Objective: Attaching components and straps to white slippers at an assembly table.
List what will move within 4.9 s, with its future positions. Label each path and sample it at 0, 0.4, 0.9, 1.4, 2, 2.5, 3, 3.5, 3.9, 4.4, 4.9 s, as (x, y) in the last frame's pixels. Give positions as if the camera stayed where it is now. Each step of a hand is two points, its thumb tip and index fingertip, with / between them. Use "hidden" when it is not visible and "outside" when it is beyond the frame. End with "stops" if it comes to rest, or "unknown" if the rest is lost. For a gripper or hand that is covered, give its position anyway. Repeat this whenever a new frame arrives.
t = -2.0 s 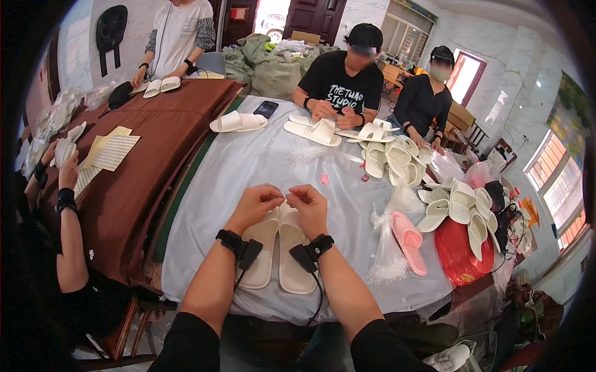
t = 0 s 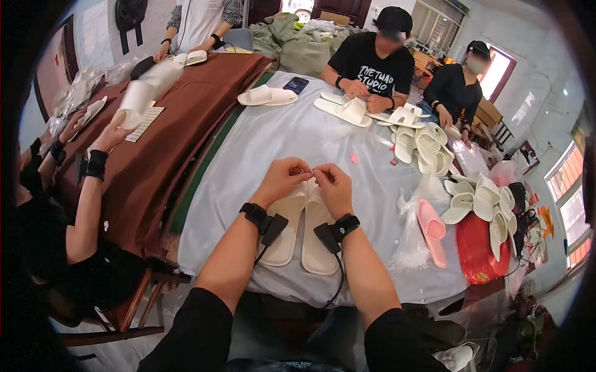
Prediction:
thin clear plastic fastener: (312, 176) (315, 175) (318, 175) (321, 175) (319, 173) (316, 174) (315, 175) (305, 175) (306, 174) (308, 174) (263, 172)
left hand: (310, 176)/(309, 173) (313, 174)/(309, 173) (317, 173)/(313, 170) (317, 173)/(314, 169) (314, 172)/(315, 169) (311, 170)/(313, 169) (311, 171)/(312, 171) (300, 169)/(302, 170) (301, 168)/(304, 170) (305, 167)/(306, 168) (284, 146)/(286, 147)
right hand: (316, 172)/(316, 172) (318, 171)/(318, 172) (322, 169)/(323, 171) (321, 170)/(322, 171) (324, 168)/(325, 169) (321, 168)/(321, 171) (319, 169)/(319, 171) (313, 171)/(313, 172) (314, 169)/(314, 170) (314, 170)/(314, 172) (333, 186)/(335, 169)

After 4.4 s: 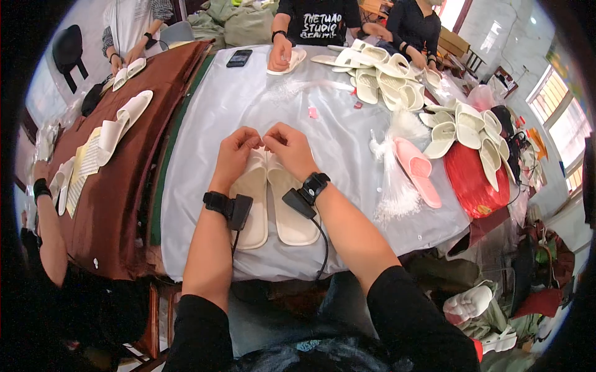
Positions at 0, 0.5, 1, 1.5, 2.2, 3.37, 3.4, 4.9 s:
white slipper: (253, 200) (253, 200) (250, 188) (359, 112) (472, 106) stops
white slipper: (291, 203) (291, 203) (298, 179) (403, 97) (488, 114) hidden hidden hidden
thin clear plastic fastener: (262, 145) (201, 159) (75, 204) hidden hidden hidden hidden hidden
left hand: (257, 138)/(259, 139) (228, 124)/(232, 124) (108, 260)/(103, 250) (226, 230)/(227, 227) (231, 228)/(231, 230) (234, 235)/(233, 233) (234, 236)/(232, 235) (118, 135)/(114, 128)
right hand: (266, 139)/(268, 140) (287, 150)/(284, 131) (264, 189)/(264, 172) (368, 103)/(380, 100) (497, 125)/(498, 120) unknown

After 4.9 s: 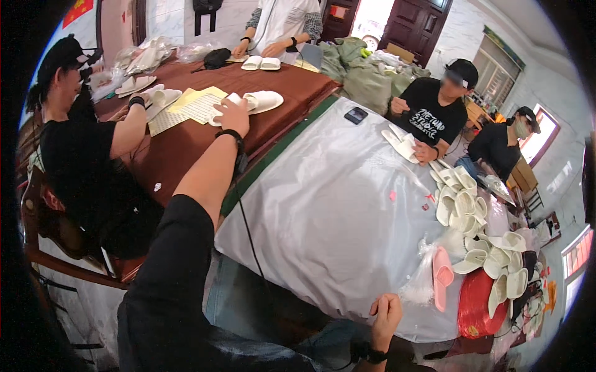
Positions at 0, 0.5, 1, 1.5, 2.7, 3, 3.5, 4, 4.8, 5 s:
white slipper: (229, 108) (285, 130) (354, 232) (359, 244) stops
white slipper: (262, 101) (328, 147) (402, 277) (385, 304) (325, 236) (327, 243) stops
left hand: (241, 109)/(240, 101) (283, 142)/(293, 129) (333, 228)/(343, 223) (358, 315)/(390, 268) (328, 269)/(339, 250) (326, 298)/(336, 290) (323, 285)/(325, 283) (334, 273)/(333, 274) (312, 194)/(303, 195) (322, 194)/(313, 192)
right hand: (384, 296)/(379, 301) (379, 273)/(374, 267) (433, 299)/(427, 298) (443, 299)/(437, 299) (367, 287)/(368, 285) (339, 301)/(341, 296) (337, 312)/(340, 309) (339, 302)/(341, 299) (345, 241)/(349, 241) (343, 239)/(345, 238)

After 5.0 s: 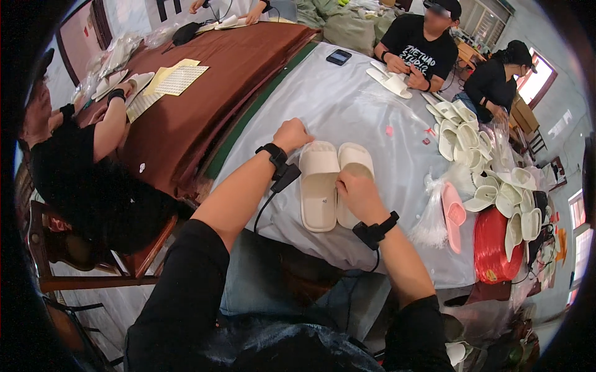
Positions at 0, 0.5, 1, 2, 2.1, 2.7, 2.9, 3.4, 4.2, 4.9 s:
left hand: (311, 140)/(302, 140) (347, 142)/(345, 140) (351, 145)/(347, 141) (342, 132)/(338, 133) (341, 132)/(337, 134) (347, 143)/(345, 143) (347, 145)/(347, 145) stops
right hand: (339, 183)/(341, 182) (336, 184)/(337, 183) (332, 184)/(334, 183) (346, 145)/(345, 139) (347, 144)/(346, 140) (358, 140)/(358, 139) (357, 141)/(358, 141) (351, 143)/(353, 142) (350, 144)/(351, 142) (346, 146)/(350, 148)

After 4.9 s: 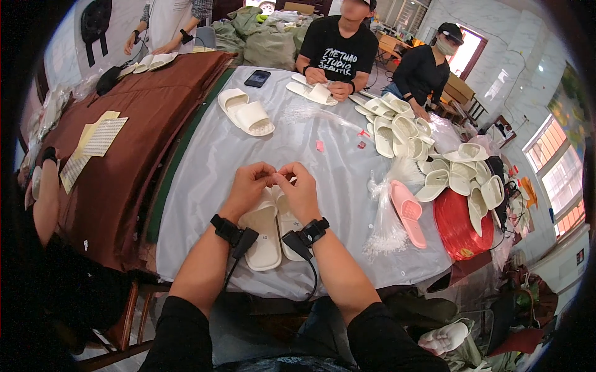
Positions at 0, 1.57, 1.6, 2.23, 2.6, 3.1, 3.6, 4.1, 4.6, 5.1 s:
thin clear plastic fastener: (275, 177) (287, 172) (286, 172) (275, 176) stops

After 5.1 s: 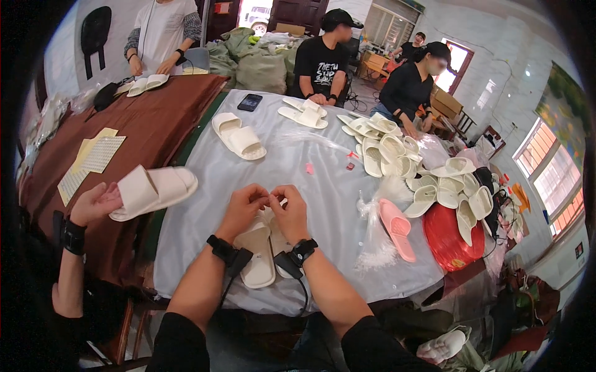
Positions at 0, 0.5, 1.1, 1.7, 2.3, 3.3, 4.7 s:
white slipper: (282, 244) (282, 244) (282, 244) (284, 226) (290, 221) (492, 167) hidden
white slipper: (255, 251) (255, 251) (255, 251) (257, 245) (263, 243) (476, 170) hidden
left hand: (267, 199)/(268, 197) (270, 197)/(269, 197) (262, 188)/(263, 188) (259, 182)/(260, 181) (254, 180)/(253, 178) (257, 197)/(253, 206) (178, 208)/(166, 181)
right hand: (272, 196)/(274, 194) (280, 194)/(281, 192) (276, 206)/(277, 198) (271, 258)/(265, 234) (270, 239)/(277, 229) (481, 175)/(487, 165) (354, 329)/(356, 322)

